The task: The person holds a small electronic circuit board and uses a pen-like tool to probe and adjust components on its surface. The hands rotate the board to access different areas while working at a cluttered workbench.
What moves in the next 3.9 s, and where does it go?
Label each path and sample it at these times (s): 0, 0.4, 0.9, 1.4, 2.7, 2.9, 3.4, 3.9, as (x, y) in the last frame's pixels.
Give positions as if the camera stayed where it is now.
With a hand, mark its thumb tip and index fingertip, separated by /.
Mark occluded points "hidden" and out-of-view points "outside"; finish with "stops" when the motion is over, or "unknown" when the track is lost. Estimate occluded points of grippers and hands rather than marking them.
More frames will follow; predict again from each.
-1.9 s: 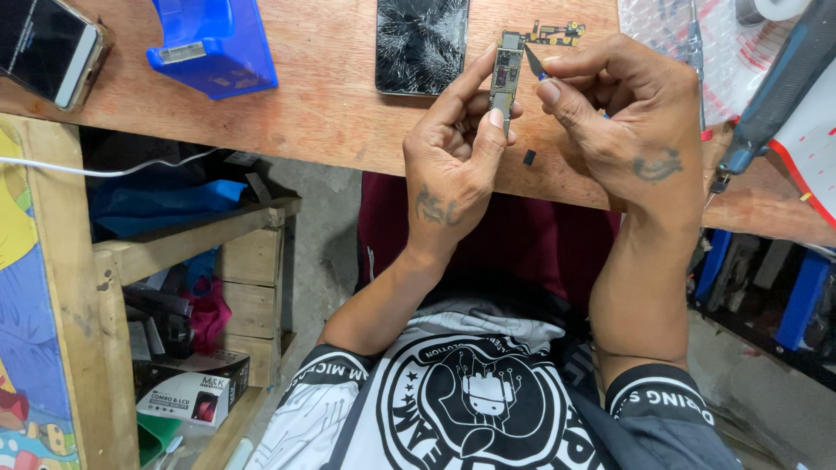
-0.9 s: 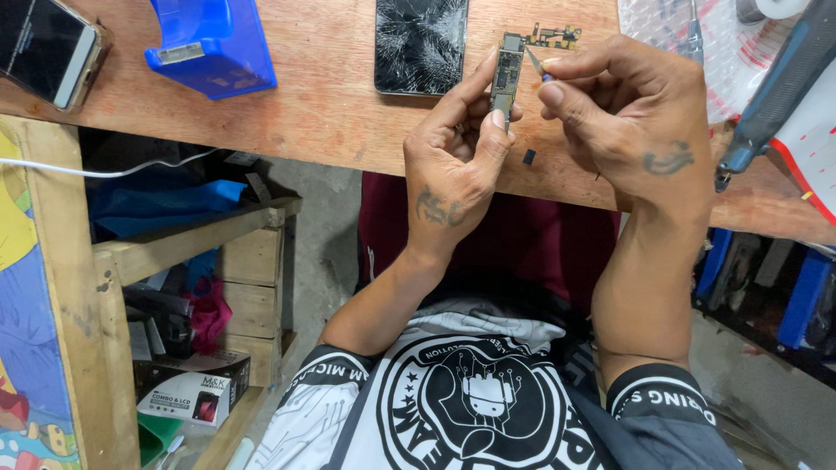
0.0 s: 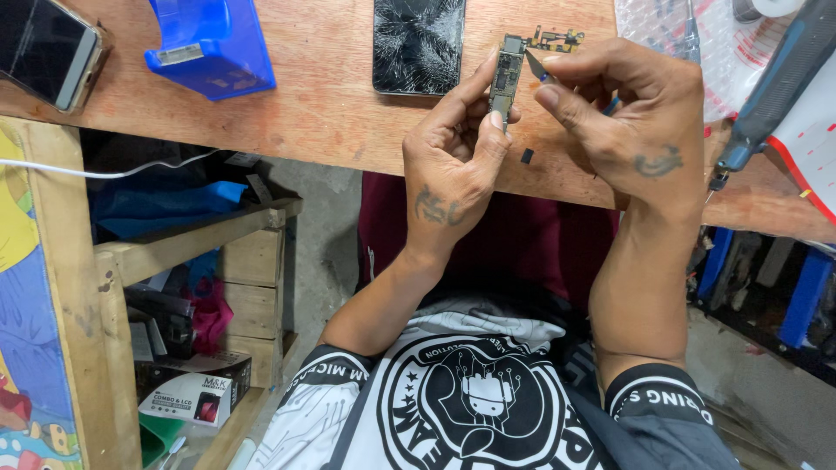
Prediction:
silver craft knife with blue collar: (575, 115) (573, 106) (592, 85) (595, 68) (600, 73) (603, 76) (598, 80) (601, 58)
right hand: (538, 86)/(548, 59) (529, 93)/(546, 64) (548, 64)/(544, 64) (540, 48)/(543, 60) (538, 54)/(546, 48) (532, 49)/(548, 39) (528, 47)/(540, 34) (542, 39)/(547, 54)

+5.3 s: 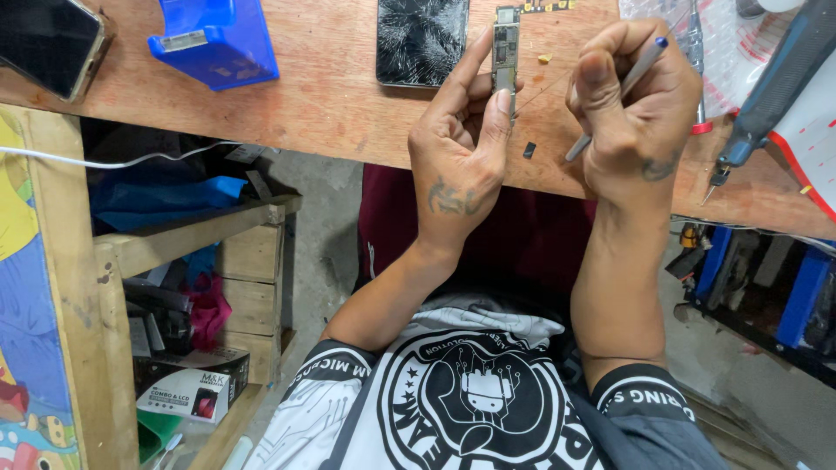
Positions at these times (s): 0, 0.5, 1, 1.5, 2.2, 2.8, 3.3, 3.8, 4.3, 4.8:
narrow phone circuit board with flex cable: (504, 60) (511, 60) (508, 61) (505, 56) (518, 44) (519, 42) (519, 43) (523, 45) stops
silver craft knife with blue collar: (627, 85) (663, 109) (657, 82) (591, 90) (623, 133) (627, 134) (628, 125) (628, 123) (633, 109) (635, 105)
left hand: (507, 97)/(487, 39) (513, 96)/(488, 39) (498, 97)/(480, 36) (493, 98)/(484, 34) (518, 95)/(497, 16) (521, 100)/(494, 20) (522, 98)/(500, 20) (525, 100)/(501, 23) (529, 111)/(506, 23) (526, 111)/(514, 26)
right hand: (591, 56)/(587, 76) (640, 83)/(625, 92) (607, 45)/(611, 51) (586, 71)/(597, 27) (592, 119)/(590, 82) (575, 111)/(581, 94) (578, 106)/(581, 91) (580, 106)/(581, 91) (586, 101)/(581, 85) (585, 98)/(578, 83)

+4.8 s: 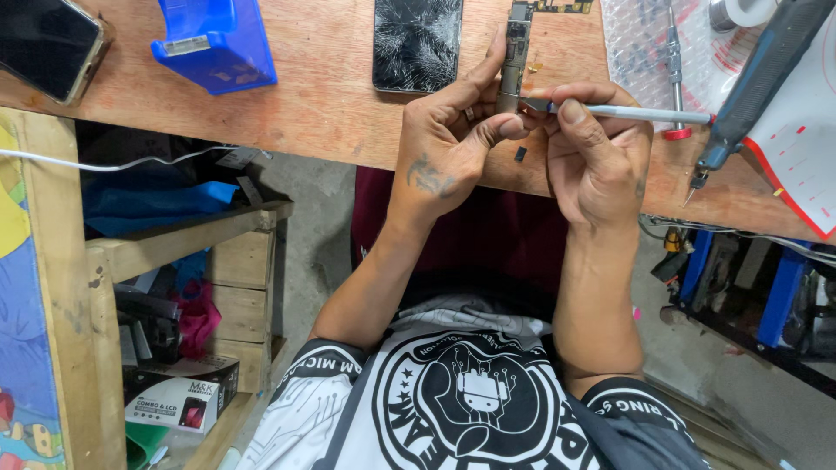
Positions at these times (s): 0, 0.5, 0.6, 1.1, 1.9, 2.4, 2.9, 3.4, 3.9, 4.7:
narrow phone circuit board with flex cable: (515, 59) (518, 59) (518, 55) (519, 53) (502, 44) (490, 67) (488, 60) (484, 60) (486, 64) (490, 68)
silver craft knife with blue collar: (619, 112) (619, 111) (619, 112) (620, 120) (616, 136) (615, 143) (606, 157) (600, 160) (595, 163) (584, 178)
left hand: (516, 117)/(504, 37) (524, 120)/(508, 34) (524, 117)/(503, 39) (530, 117)/(501, 33) (496, 75)/(506, 44) (493, 76)/(480, 89) (503, 72)/(468, 45) (501, 74)/(473, 36) (499, 74)/(479, 53) (490, 68)/(492, 39)
right hand: (572, 106)/(565, 91) (572, 107)/(563, 93) (576, 106)/(568, 91) (590, 111)/(576, 93) (576, 122)/(579, 95) (572, 125)/(580, 98) (557, 139)/(567, 120) (553, 136)/(565, 121) (546, 134)/(558, 119) (543, 133)/(551, 125)

